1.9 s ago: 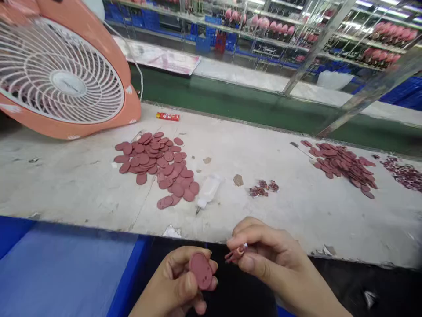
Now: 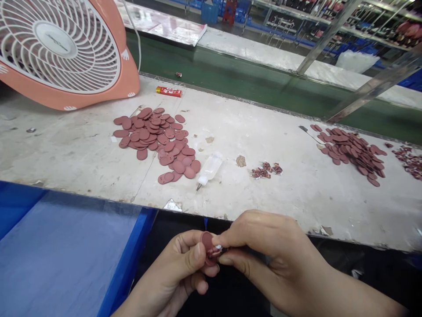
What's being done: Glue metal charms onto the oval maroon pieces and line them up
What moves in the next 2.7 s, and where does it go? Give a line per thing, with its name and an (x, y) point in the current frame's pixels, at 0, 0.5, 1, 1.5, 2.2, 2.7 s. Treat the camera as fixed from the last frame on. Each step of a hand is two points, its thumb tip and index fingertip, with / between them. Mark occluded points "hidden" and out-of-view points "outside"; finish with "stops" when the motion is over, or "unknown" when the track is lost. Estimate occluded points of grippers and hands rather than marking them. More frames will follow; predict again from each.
oval maroon piece: (209, 247) (208, 251) (205, 247) (197, 254) (160, 262) (166, 263)
small figure charm: (216, 250) (215, 262) (213, 259) (209, 274) (163, 269) (166, 271)
left hand: (211, 241)/(215, 247) (210, 250)/(215, 258) (204, 248)/(213, 254) (199, 271)/(206, 250) (144, 265)/(169, 255) (153, 256)/(179, 259)
right hand: (226, 256)/(215, 257) (226, 261)/(215, 256) (223, 259)/(210, 251) (221, 285)/(212, 248) (215, 261)/(195, 251) (165, 280)/(152, 269)

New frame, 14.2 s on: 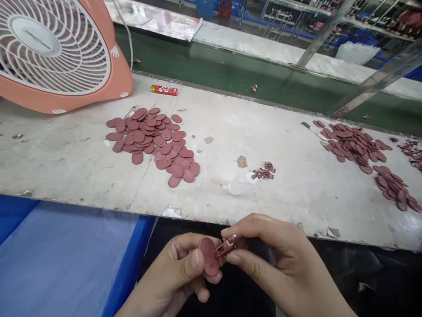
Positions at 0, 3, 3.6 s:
oval maroon piece: (209, 256) (159, 274) (188, 268)
small figure charm: (227, 247) (169, 288) (196, 277)
left hand: (206, 251)/(211, 270) (153, 279)/(178, 266) (193, 259)/(204, 268)
right hand: (227, 252)/(224, 243) (183, 281)/(164, 295) (209, 274)/(204, 292)

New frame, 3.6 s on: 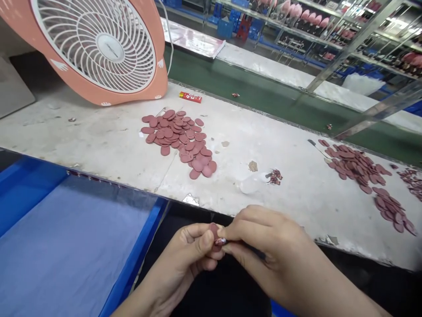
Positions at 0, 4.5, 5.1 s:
clear plastic glue bottle: (253, 183) (253, 183) (283, 189)
left hand: (220, 227)/(226, 238) (103, 183)/(84, 172) (194, 157)/(198, 162)
right hand: (232, 240)/(227, 253) (259, 196)/(283, 179) (265, 191)/(265, 186)

